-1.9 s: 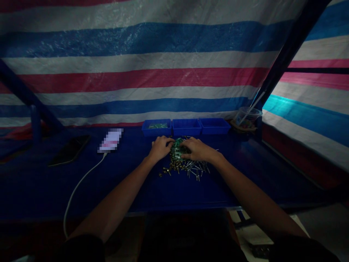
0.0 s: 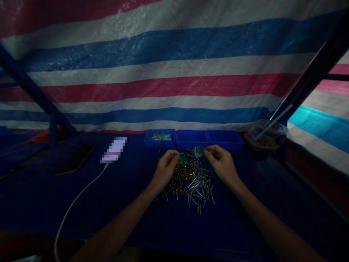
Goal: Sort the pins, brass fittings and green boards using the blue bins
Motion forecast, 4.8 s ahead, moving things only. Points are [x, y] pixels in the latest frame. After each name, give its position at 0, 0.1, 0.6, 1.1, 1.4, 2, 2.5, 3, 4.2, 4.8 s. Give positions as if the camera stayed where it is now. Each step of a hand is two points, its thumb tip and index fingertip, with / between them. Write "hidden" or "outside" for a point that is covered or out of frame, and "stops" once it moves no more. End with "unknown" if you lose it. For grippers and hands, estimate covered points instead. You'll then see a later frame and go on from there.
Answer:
green circuit board: [198, 152] [198, 152] [165, 127] [163, 134] [163, 134] [163, 134] hidden hidden hidden hidden
green circuit board: [182, 159] [182, 159] [182, 159] [182, 159] [182, 159] [186, 152] [184, 120] [161, 134] stops
pile of brass fittings and steel pins: [190, 182] [190, 182] [190, 182] [190, 182] [190, 182] [190, 182] [190, 182] [190, 182] [190, 194] [191, 193]
left hand: [179, 155]/[180, 155] [180, 155]/[183, 158] [168, 131]/[168, 128] [164, 153]/[167, 151] [172, 160]/[172, 154] [177, 143]/[179, 143] [168, 107]/[177, 115] [161, 132]/[159, 126] [181, 181]/[186, 165] [182, 226]/[190, 172]
right hand: [205, 150]/[204, 152] [205, 151]/[204, 153] [198, 144]/[194, 140] [201, 153]/[198, 154] [199, 156]/[195, 154] [194, 140]/[188, 144] [187, 116]/[189, 107] [192, 133]/[188, 132] [190, 173]/[189, 161] [200, 229]/[194, 172]

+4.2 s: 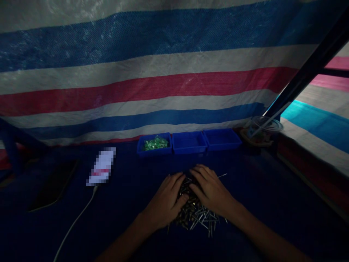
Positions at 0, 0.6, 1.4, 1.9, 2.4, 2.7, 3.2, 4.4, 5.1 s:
pile of brass fittings and steel pins: [195, 206] [195, 204] [194, 195] [194, 197] [194, 197] [195, 200] stops
left hand: [185, 198]/[187, 178] [192, 249]/[193, 186] [195, 220]/[197, 175] [197, 216]/[198, 174] [188, 180]/[191, 165] [171, 173]/[179, 160] [166, 174]/[177, 167] [173, 171]/[177, 169] [175, 171]/[178, 170]
right hand: [193, 186]/[190, 172] [211, 246]/[197, 184] [201, 227]/[183, 184] [199, 226]/[182, 186] [197, 189]/[188, 172] [201, 175]/[192, 168] [208, 165]/[205, 161] [208, 178]/[203, 173] [199, 166]/[197, 167]

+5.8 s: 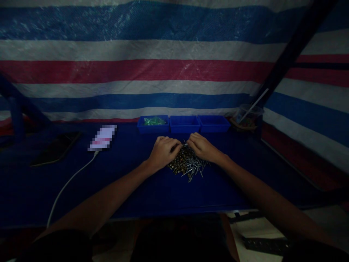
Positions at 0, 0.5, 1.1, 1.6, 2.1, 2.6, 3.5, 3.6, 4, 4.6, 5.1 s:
steel pin: [184, 144] [188, 133] hidden hidden hidden hidden hidden hidden hidden hidden hidden
brass fitting: hidden hidden hidden hidden hidden hidden hidden hidden [176, 139] [179, 134] [192, 126]
left hand: [182, 145]/[181, 148] [175, 140]/[176, 145] [172, 147]/[174, 145] [174, 137]/[173, 143] [174, 142]/[175, 148] [172, 141]/[173, 144] [172, 139]/[173, 142] [172, 138]/[173, 141] [174, 139]/[176, 138] [170, 133]/[171, 135] [168, 153]/[171, 151]
right hand: [187, 142]/[190, 148] [197, 131]/[195, 132] [193, 134]/[194, 125] [178, 148]/[177, 140] [176, 147]/[178, 148] [192, 128]/[191, 130] [173, 145]/[175, 145] [175, 143]/[177, 145] [178, 139]/[179, 145] [182, 134]/[182, 143] [191, 128]/[192, 130]

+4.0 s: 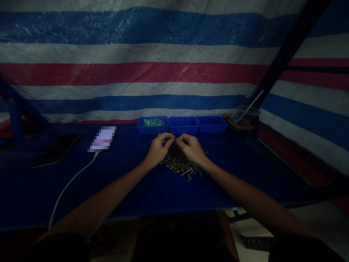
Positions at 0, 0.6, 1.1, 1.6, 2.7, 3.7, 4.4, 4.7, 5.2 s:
brass fitting: [176, 139] [178, 134] [190, 127] hidden hidden hidden hidden hidden hidden
left hand: [173, 140]/[175, 138] [170, 134]/[171, 135] [167, 153]/[170, 151] [167, 145]/[168, 146] [169, 152]/[171, 151] [175, 144]/[175, 146] [172, 141]/[172, 142] [173, 141]/[174, 145] [170, 143]/[174, 143]
right hand: [177, 140]/[178, 145] [181, 134]/[181, 143] [190, 129]/[191, 130] [182, 146]/[179, 144] [195, 111]/[196, 110] [176, 144]/[178, 148] [175, 143]/[178, 143] [179, 142]/[180, 143] [191, 121]/[193, 118]

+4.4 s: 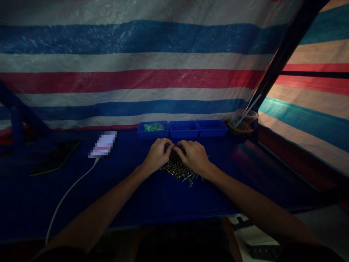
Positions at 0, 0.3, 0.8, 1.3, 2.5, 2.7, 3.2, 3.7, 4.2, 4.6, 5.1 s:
steel pin: hidden hidden hidden hidden hidden [178, 146] [206, 112] hidden hidden hidden hidden
right hand: [176, 148]/[178, 148] [180, 147]/[181, 148] [191, 125]/[193, 122] [182, 150]/[182, 148] [197, 136]/[201, 127] [183, 148]/[181, 144] [207, 120]/[210, 118] [183, 145]/[183, 141] [177, 153]/[177, 148] [178, 153]/[178, 152] [196, 128]/[195, 130]

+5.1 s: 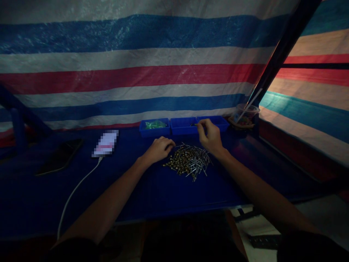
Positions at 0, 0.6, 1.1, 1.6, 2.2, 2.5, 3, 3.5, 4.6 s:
left hand: [173, 147]/[175, 147] [173, 145]/[173, 148] [177, 141]/[177, 145] [176, 152]/[177, 150] [176, 141]/[176, 146] [176, 147]/[176, 144] [176, 140]/[177, 146] [170, 153]/[174, 153] [173, 151]/[174, 153]
right hand: [198, 124]/[196, 126] [179, 145]/[179, 142] [183, 135]/[183, 133] [192, 133]/[193, 128] [184, 139]/[184, 140] [201, 106]/[200, 106] [180, 144]/[180, 142] [196, 122]/[194, 124] [190, 126]/[188, 131]

